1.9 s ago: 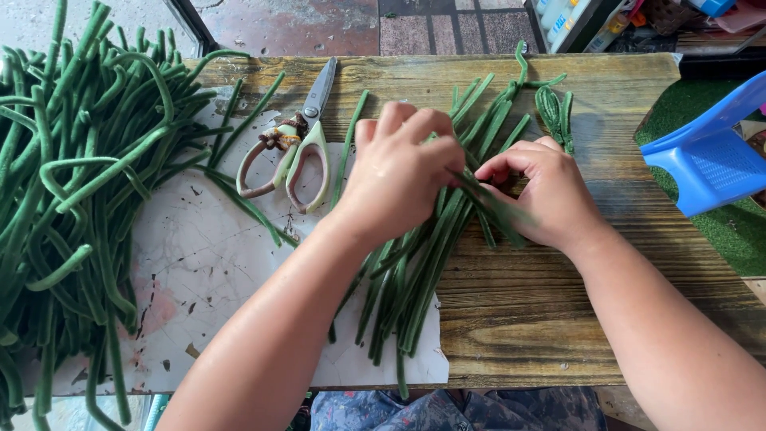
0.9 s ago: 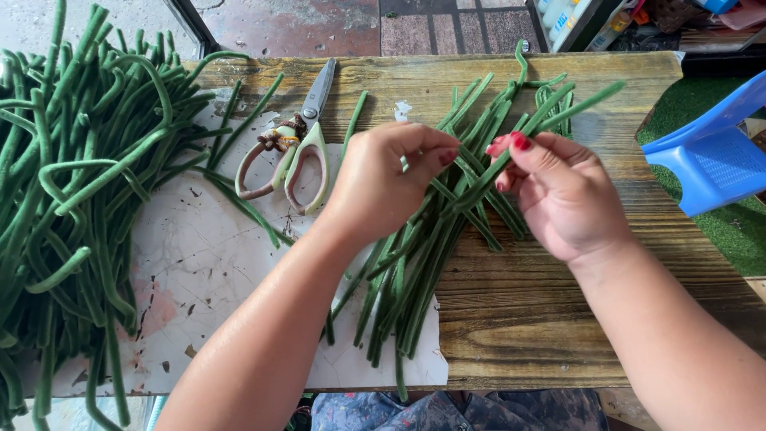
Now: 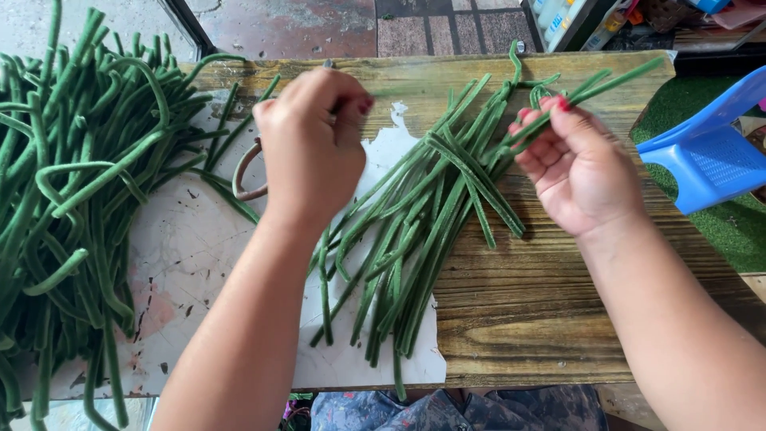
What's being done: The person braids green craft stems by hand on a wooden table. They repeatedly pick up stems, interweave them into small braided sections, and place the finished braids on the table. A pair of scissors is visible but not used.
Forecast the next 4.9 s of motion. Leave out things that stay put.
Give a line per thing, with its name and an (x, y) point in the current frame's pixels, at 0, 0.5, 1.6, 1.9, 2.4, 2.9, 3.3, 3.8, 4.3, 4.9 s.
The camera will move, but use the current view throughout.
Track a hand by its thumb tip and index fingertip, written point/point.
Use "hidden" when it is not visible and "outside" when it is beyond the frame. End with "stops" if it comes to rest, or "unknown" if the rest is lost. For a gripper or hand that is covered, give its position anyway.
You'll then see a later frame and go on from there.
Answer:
green pipe-cleaner braid: (551, 117) (490, 161) (482, 164) (493, 177) (527, 289) (481, 193) (471, 194) (477, 217) (470, 181) (472, 184)
short green pipe cleaner: (401, 91) (493, 200) hidden hidden hidden hidden hidden hidden hidden hidden
left hand: (348, 107)/(364, 103) (459, 179)/(468, 186) (466, 180)/(459, 178) (433, 175)/(448, 174) (496, 266)/(492, 257) (442, 188)/(436, 167) (435, 180)/(423, 171) (431, 164)/(432, 162) (388, 118)/(424, 144) (448, 173)/(449, 186)
right hand: (551, 110)/(542, 108) (483, 173)/(473, 169) (481, 184)/(469, 160) (488, 194)/(477, 178) (528, 315)/(517, 331) (483, 217)/(459, 183) (482, 218)/(454, 178) (480, 212)/(466, 206) (476, 185)/(468, 197) (475, 198)/(471, 191)

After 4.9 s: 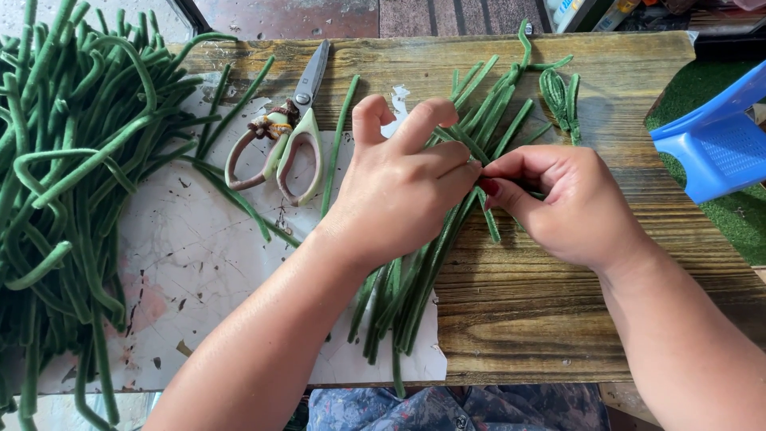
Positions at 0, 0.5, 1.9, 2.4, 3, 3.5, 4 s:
green pipe-cleaner braid: (481, 174) (483, 179) (495, 170) (496, 213) (486, 183) (483, 187) (478, 186)
left hand: (456, 163)/(457, 177) (468, 162)/(494, 150) (490, 192)/(499, 159) (492, 189)/(484, 193) (480, 210)/(481, 143) (466, 207)/(475, 191) (447, 195)/(432, 208)
right hand: (484, 188)/(479, 181) (504, 188)/(490, 184) (505, 188)/(496, 173) (533, 189)/(488, 188) (491, 174)/(484, 168) (491, 170)/(494, 186) (492, 174)/(500, 196)

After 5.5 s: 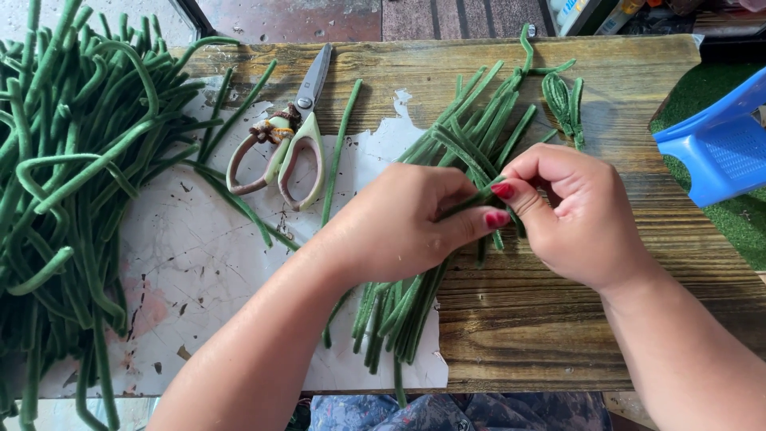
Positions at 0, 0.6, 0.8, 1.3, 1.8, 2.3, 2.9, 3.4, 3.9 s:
green pipe-cleaner braid: (482, 198) (491, 196) (494, 194) (495, 185) (498, 184) (519, 209) (543, 197) (575, 187) (547, 214)
left hand: (502, 219)/(443, 230) (507, 220)/(449, 237) (505, 215)/(460, 229) (511, 211)/(470, 233) (509, 216)/(500, 256) (511, 240)/(477, 288) (510, 229)/(496, 190) (518, 200)/(529, 162) (512, 244)/(506, 233)
right hand: (498, 182)/(504, 197) (501, 177)/(513, 197) (506, 177)/(515, 200) (508, 170)/(511, 174) (527, 160)/(530, 159) (514, 174)/(537, 233) (510, 178)/(545, 226) (533, 158)/(557, 212) (528, 180)/(523, 239)

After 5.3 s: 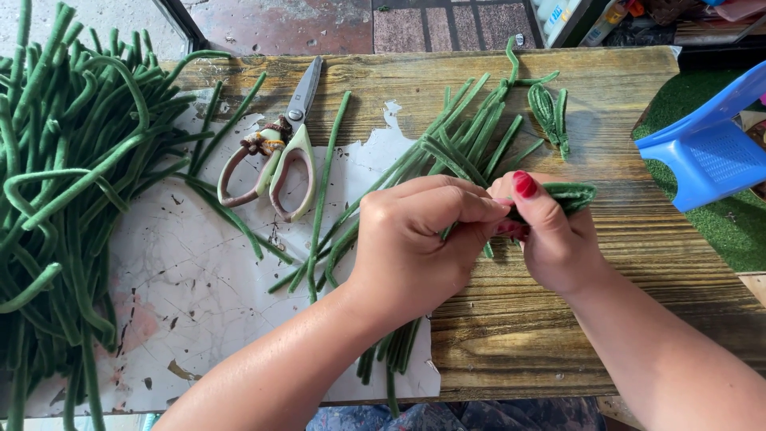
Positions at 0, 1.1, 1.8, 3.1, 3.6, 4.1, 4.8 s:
green pipe-cleaner braid: (554, 199) (557, 196) (569, 208) (569, 191) (567, 205) (552, 196) (537, 208)
left hand: (487, 211)/(500, 216) (498, 210)/(493, 196) (512, 213)/(500, 232) (509, 220)/(512, 178) (508, 213)/(487, 233) (482, 202)/(485, 189) (474, 211)/(483, 217)
right hand: (522, 182)/(510, 223) (513, 179)/(532, 223) (536, 175)/(528, 224) (532, 175)/(541, 213) (517, 183)/(543, 235) (513, 175)/(515, 215) (493, 194)/(523, 233)

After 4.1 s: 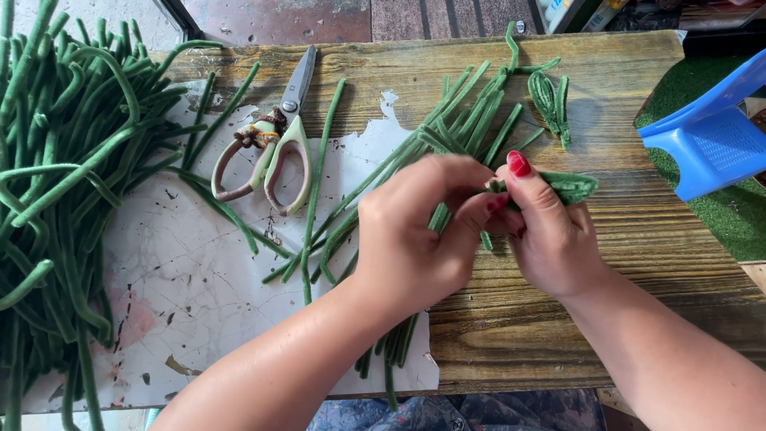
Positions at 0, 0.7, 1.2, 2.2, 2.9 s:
green pipe-cleaner braid: (553, 188) (538, 201) (553, 225) (501, 152) (444, 184)
left hand: (480, 195)/(483, 182) (473, 204)/(482, 210) (490, 259)/(476, 266) (491, 214)/(497, 232) (451, 145)/(454, 183)
right hand: (513, 167)/(515, 208) (492, 187)/(522, 227) (504, 221)/(521, 245) (500, 192)/(475, 197) (452, 222)/(451, 234)

